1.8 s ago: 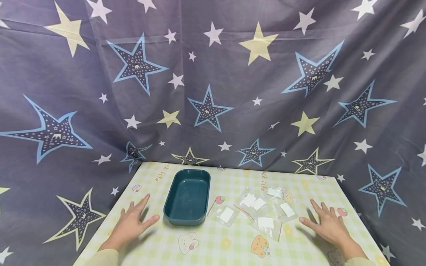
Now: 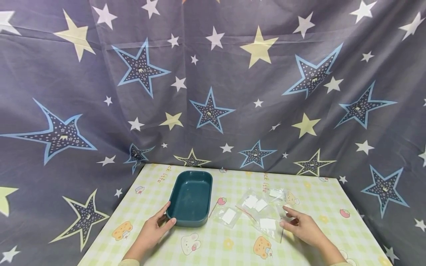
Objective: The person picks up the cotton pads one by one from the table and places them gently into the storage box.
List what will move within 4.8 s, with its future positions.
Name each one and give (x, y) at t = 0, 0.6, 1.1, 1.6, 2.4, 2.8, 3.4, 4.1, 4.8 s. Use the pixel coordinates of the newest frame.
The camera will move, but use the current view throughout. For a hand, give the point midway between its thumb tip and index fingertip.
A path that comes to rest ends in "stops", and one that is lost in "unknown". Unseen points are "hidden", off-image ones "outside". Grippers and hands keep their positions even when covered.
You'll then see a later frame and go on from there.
clear packet of cotton pads: (286, 210) (287, 209) (287, 207) (290, 206) (294, 206) (294, 207) (296, 202) (292, 196) (286, 195)
right hand: (275, 214) (272, 216) (280, 212) (284, 212) (291, 213) (292, 213) (294, 203) (292, 198) (285, 197)

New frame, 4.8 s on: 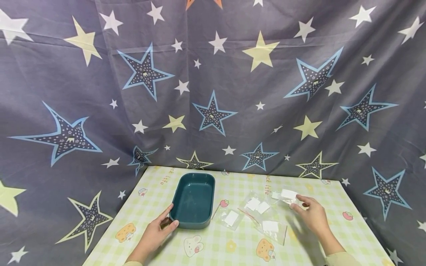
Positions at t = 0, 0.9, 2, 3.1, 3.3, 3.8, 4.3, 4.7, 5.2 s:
clear packet of cotton pads: (288, 197) (277, 195) (257, 189) (228, 191) (221, 194) (208, 204) (203, 208) (199, 209) (195, 211)
right hand: (288, 199) (277, 197) (256, 191) (228, 194) (221, 197) (208, 205) (203, 211) (200, 211) (197, 209)

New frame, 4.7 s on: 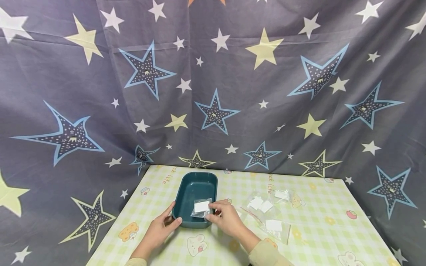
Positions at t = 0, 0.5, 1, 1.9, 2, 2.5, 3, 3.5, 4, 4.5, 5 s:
clear packet of cotton pads: (202, 208) (198, 210) stops
right hand: (202, 210) (200, 209) (198, 210) (217, 208) (226, 210) (259, 210) (285, 195) (286, 193) (284, 189) (280, 194) (289, 192)

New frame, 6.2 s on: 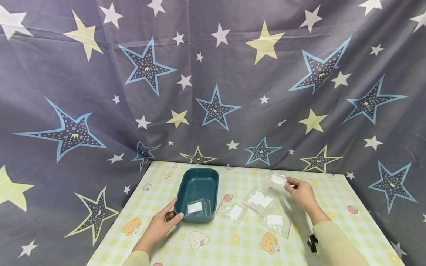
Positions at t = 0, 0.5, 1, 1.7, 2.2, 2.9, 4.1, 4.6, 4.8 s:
clear packet of cotton pads: (278, 180) (271, 178) (264, 178) (252, 178) (249, 178) (242, 182) (226, 191) (220, 197) (218, 199)
right hand: (280, 180) (273, 178) (267, 177) (255, 177) (251, 176) (244, 180) (229, 188) (223, 193) (222, 194)

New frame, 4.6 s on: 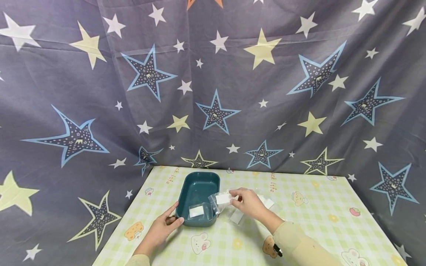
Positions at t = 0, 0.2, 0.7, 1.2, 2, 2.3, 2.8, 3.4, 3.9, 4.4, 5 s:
clear packet of cotton pads: (222, 200) (219, 202) (213, 205) (208, 208) (199, 210) stops
right hand: (224, 196) (223, 197) (217, 200) (210, 203) (202, 209) (202, 211) (206, 208) (229, 201) (258, 198) (262, 207) (268, 213)

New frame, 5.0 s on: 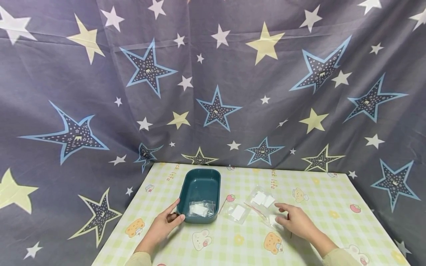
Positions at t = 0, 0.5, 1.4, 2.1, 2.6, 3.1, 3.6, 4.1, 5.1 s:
clear packet of cotton pads with red zip: (274, 220) (274, 220) (275, 222) (285, 224) (301, 211) (299, 207) (287, 200) (275, 193) (259, 180)
right hand: (269, 210) (271, 216) (271, 219) (284, 213) (303, 201) (299, 201) (287, 199) (275, 191) (258, 179)

